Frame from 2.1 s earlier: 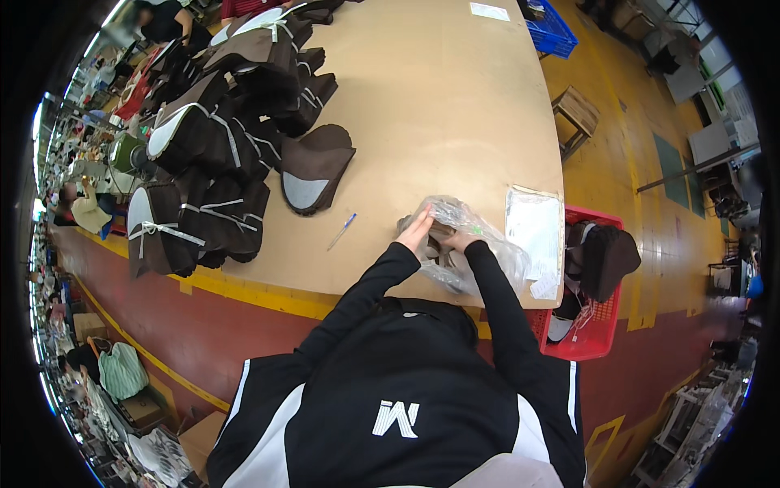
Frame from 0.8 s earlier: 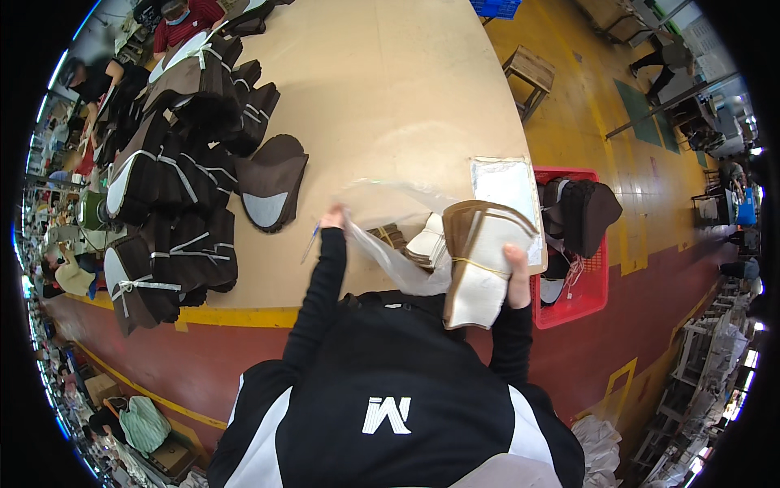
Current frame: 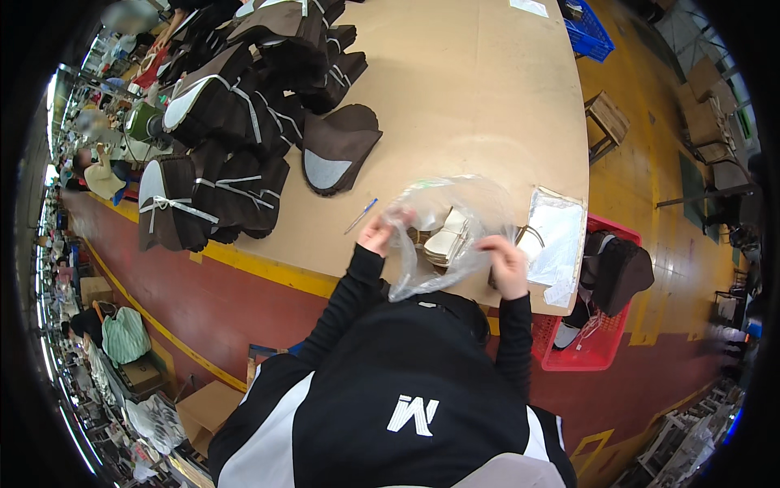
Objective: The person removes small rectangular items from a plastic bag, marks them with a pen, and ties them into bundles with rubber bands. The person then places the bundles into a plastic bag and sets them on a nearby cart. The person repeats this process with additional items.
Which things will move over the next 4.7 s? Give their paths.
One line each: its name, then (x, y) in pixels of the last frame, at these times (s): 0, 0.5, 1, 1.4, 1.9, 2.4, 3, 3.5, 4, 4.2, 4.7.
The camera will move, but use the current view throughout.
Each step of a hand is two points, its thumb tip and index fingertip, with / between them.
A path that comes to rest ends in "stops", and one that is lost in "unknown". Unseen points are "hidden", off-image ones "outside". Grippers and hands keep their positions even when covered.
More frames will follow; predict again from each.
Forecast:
clear plastic bag: (445, 232) (464, 270) (454, 267) (451, 259) (442, 262) (454, 269) (459, 210) (464, 218) (463, 203) (454, 208) (419, 228)
banded stack of long brown-and-white pieces: (446, 238) (446, 238) (446, 238) (459, 246) (473, 247) (475, 248) (497, 248) (473, 251) (504, 287) (535, 276) (490, 214)
left hand: (392, 228)/(402, 213) (469, 331)/(486, 328) (472, 325)/(486, 322) (418, 242)/(424, 233) (406, 224)/(412, 220) (423, 238)/(421, 234) (399, 157)/(394, 155) (387, 226)/(405, 224) (375, 188)/(391, 119) (386, 164)/(421, 155) (342, 234)/(370, 190)
right hand: (489, 254)/(482, 241) (429, 268)/(419, 241) (433, 284)/(423, 263) (454, 274)/(469, 251) (463, 264)/(469, 259) (472, 266)/(479, 250) (517, 255)/(496, 238) (505, 249)/(479, 240) (512, 269)/(482, 265) (531, 270)/(503, 271) (492, 239)/(504, 234)

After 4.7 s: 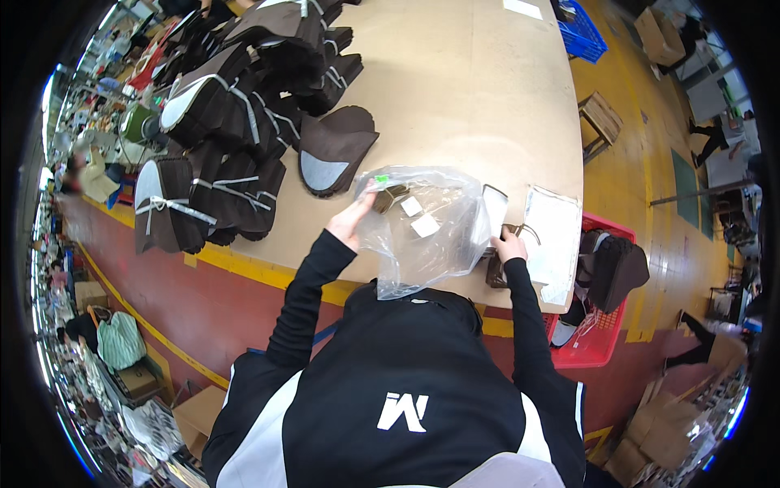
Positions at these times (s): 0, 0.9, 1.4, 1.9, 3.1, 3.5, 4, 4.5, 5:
clear plastic bag: (424, 226) (455, 243) (486, 259) (423, 174) stops
small banded stack of brown-and-white pieces: (391, 196) (409, 255) (469, 249) (469, 251) (442, 244) (443, 173) stops
blue ballpoint pen: (361, 217) (361, 217) (361, 217) (361, 217) (361, 217) (363, 214) (364, 210) (445, 275) (521, 303)
left hand: (344, 232)/(374, 189) (439, 333)/(492, 313) (397, 204)/(397, 200) (465, 286)/(469, 239) (423, 216)/(425, 199) (397, 165)/(407, 166) (355, 203)/(354, 193) (444, 278)/(446, 276) (537, 311)/(542, 289)
right hand: (493, 239)/(504, 234) (415, 237)/(417, 226) (495, 230)/(476, 219) (487, 227)/(475, 218) (466, 220)/(448, 220) (475, 187)/(458, 178) (492, 281)/(485, 276) (442, 307)/(448, 297) (492, 282)/(492, 282)

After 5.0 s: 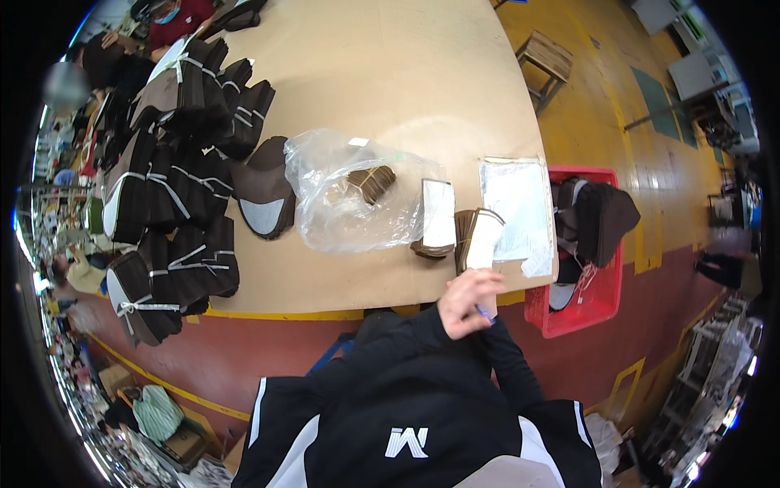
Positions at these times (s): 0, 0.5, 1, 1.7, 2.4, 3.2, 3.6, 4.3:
banded stack of rounded brown-and-white pieces: (479, 240) (479, 240) (479, 240) (479, 240) (479, 240) (479, 240) (478, 242) (472, 223)
banded stack of long brown-and-white pieces: (435, 218) (437, 211) (436, 212) (437, 216) (438, 217) (440, 217) (406, 233) (399, 232)
blue ballpoint pen: (480, 310) (457, 241) (457, 242) (467, 238) (463, 215) (522, 263) (497, 279) (497, 250)
left hand: (497, 317)/(498, 291) (441, 252)/(422, 218) stops
right hand: (452, 284)/(453, 283) (430, 231)/(441, 232) (432, 232)/(440, 233) (441, 233)/(454, 234) (441, 209)/(447, 209) (517, 239)/(518, 236) (487, 252)/(500, 239) (476, 223)/(478, 221)

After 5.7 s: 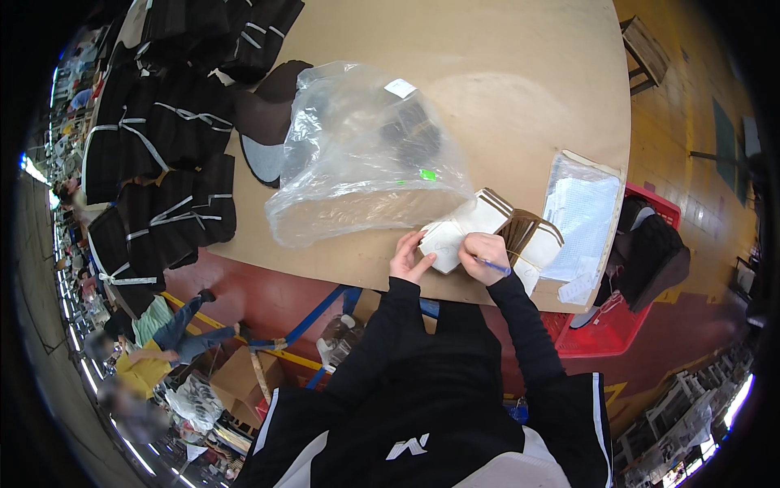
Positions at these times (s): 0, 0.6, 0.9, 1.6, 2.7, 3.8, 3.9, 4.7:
banded stack of rounded brown-and-white pieces: (531, 246) (531, 246) (533, 256) (533, 269) (519, 262) stops
banded stack of long brown-and-white pieces: (464, 228) (463, 228) (462, 228) (462, 228) (462, 228) (462, 228) (462, 228) (453, 211)
blue ballpoint pen: (485, 261) (490, 268) (587, 285) (595, 322) (527, 287) (553, 258) stops
left hand: (435, 257)/(424, 231) (430, 253)/(416, 232) (522, 296)/(513, 252) (477, 247)/(480, 249) (481, 260)/(479, 244) (456, 270)/(443, 253) (453, 273)/(442, 258) (441, 222)/(429, 179)
right hand: (458, 245)/(472, 254) (470, 245)/(482, 257) (588, 255)/(583, 275) (601, 296)/(592, 305) (513, 264)/(521, 277) (556, 266)/(558, 266) (554, 269)/(558, 266) (582, 265)/(581, 264)

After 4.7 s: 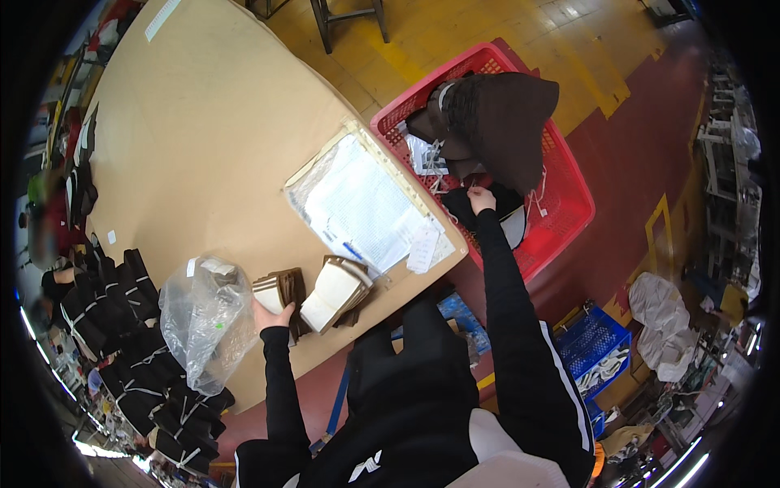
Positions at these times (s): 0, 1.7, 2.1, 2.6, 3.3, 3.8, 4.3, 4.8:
banded stack of rounded brown-and-white pieces: (335, 294) (335, 294) (335, 294) (335, 294) (330, 293) (315, 301) (315, 301) (339, 286)
banded stack of long brown-and-white pieces: (279, 298) (277, 312) (277, 312) (277, 312) (297, 299) (288, 309) (288, 309) (306, 294)
white fabric tie strip: (470, 185) (315, 419) (206, 423) (346, 346) (372, 321) (346, 307) (322, 293) (335, 282)
left hand: (290, 305)/(259, 289) (296, 399)/(304, 388) (193, 418)/(208, 413) (210, 344)/(199, 337) (306, 303)/(291, 283) (322, 356)/(299, 321) (282, 308)/(286, 304) (299, 294)/(296, 283)
right hand: (467, 189)/(468, 188) (304, 433)/(278, 416) (295, 435)/(269, 412) (381, 355)/(387, 346) (333, 297)/(348, 265) (300, 361)/(309, 356) (365, 276)/(371, 272) (373, 267)/(370, 261)

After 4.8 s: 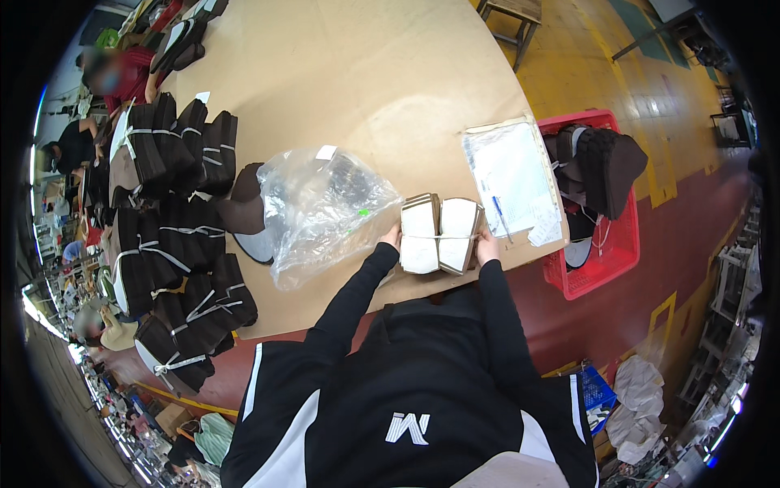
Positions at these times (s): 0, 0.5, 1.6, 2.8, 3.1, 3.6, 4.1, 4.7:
banded stack of rounded brown-and-white pieces: (458, 235) (463, 257) (454, 250) stops
banded stack of long brown-and-white pieces: (419, 233) (418, 253) stops
white fabric tie strip: (440, 237) (438, 254) (392, 266) (390, 279) (405, 252) (409, 255) (394, 244) (405, 254)
left hand: (403, 233)/(402, 223) (394, 276)/(401, 273) (391, 257)/(401, 258) (394, 243)/(399, 243) (397, 232)/(402, 234) (394, 235)/(400, 236) (410, 258)/(412, 254) (398, 249)/(398, 248)
right hand: (478, 236)/(475, 232) (478, 272)/(470, 277) (391, 277)/(405, 275) (399, 260)/(388, 255) (411, 250)/(415, 266) (434, 263)/(444, 280) (391, 243)/(390, 253) (409, 261)/(411, 260)

